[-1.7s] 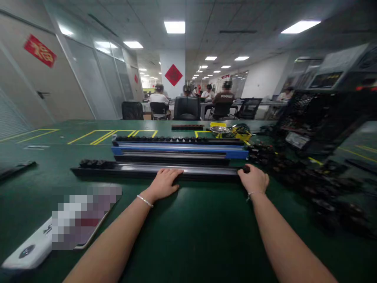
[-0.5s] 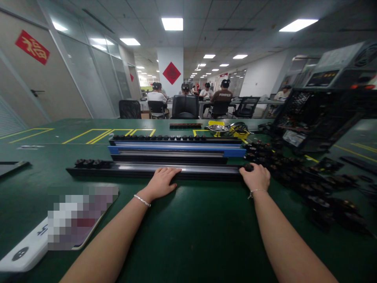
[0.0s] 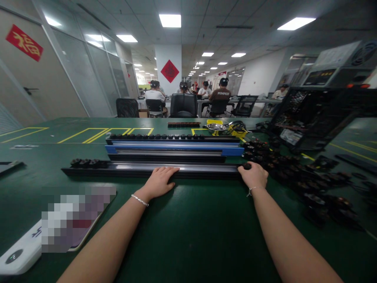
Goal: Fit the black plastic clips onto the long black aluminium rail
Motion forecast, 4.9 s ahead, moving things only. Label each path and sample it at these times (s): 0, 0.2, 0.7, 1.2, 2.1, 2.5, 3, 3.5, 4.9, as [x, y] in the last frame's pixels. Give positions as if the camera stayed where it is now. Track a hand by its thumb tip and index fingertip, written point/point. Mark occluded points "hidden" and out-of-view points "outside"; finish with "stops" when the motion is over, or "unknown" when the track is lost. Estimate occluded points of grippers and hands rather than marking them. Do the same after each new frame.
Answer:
black plastic clip: [247, 166] [249, 166] [253, 166] [255, 166] [259, 167] [262, 167] [266, 167] [276, 170] hidden
left hand: [173, 184]/[179, 169] [173, 183]/[179, 169] [173, 182]/[178, 169] [173, 182]/[179, 170] [173, 182]/[178, 169] [173, 182]/[178, 169] [173, 182]/[179, 169] [172, 181]/[177, 169] [110, 165]/[99, 159]
right hand: [241, 166]/[246, 164] [242, 167]/[247, 164] [247, 167]/[250, 164] [248, 167]/[252, 164] [252, 168]/[257, 165] [254, 168]/[259, 164] [258, 167]/[262, 165] [269, 169]/[273, 166] [242, 166]/[238, 162]

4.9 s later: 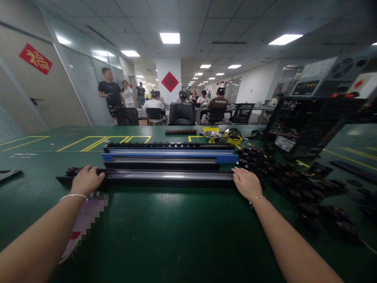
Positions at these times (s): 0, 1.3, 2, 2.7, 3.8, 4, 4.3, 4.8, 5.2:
left hand: [105, 173]/[95, 167] [106, 171]/[95, 169] [106, 173]/[98, 170] [107, 172]/[98, 170] [109, 172]/[101, 170] [110, 172]/[102, 170] [110, 172]/[103, 170] [113, 172]/[105, 170] [114, 172]/[106, 169]
right hand: [236, 174]/[232, 170] [243, 176]/[244, 172] stops

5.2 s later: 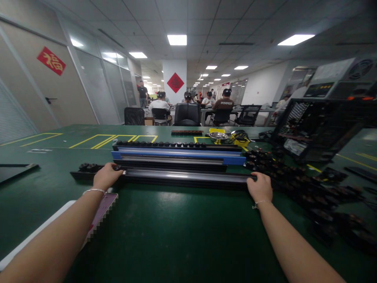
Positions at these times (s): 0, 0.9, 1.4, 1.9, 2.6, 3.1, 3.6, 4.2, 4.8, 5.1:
black plastic clip: [117, 167] [119, 168] [119, 167] [120, 167] [119, 168] [119, 168] [121, 168] [123, 168] stops

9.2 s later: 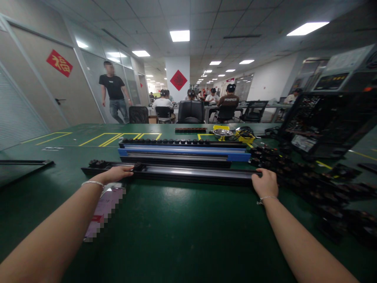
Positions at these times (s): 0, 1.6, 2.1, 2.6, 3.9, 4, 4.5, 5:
black plastic clip: [138, 167] [141, 166] [142, 166] [144, 166] [148, 166] [149, 166] stops
left hand: [134, 174]/[133, 167] [139, 181]/[139, 168] [140, 180]/[140, 168] [141, 181]/[141, 168] [152, 169]/[145, 170] [152, 168]/[146, 170] [153, 169]/[148, 170] [155, 169]/[150, 170]

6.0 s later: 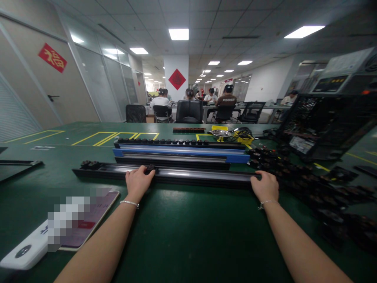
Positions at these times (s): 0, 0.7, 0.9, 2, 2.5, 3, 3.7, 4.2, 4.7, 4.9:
black plastic clip: [150, 168] [151, 168] [152, 168] [155, 168] [156, 168] [157, 168] [159, 168] [160, 168] stops
left hand: [154, 171]/[149, 173] [155, 171]/[150, 173] [155, 171]/[150, 173] [156, 171]/[153, 172] [156, 172]/[153, 171] [156, 172]/[154, 171] [157, 173]/[156, 171] [158, 173]/[157, 171] stops
right hand: [254, 178]/[255, 173] [228, 178]/[223, 175] stops

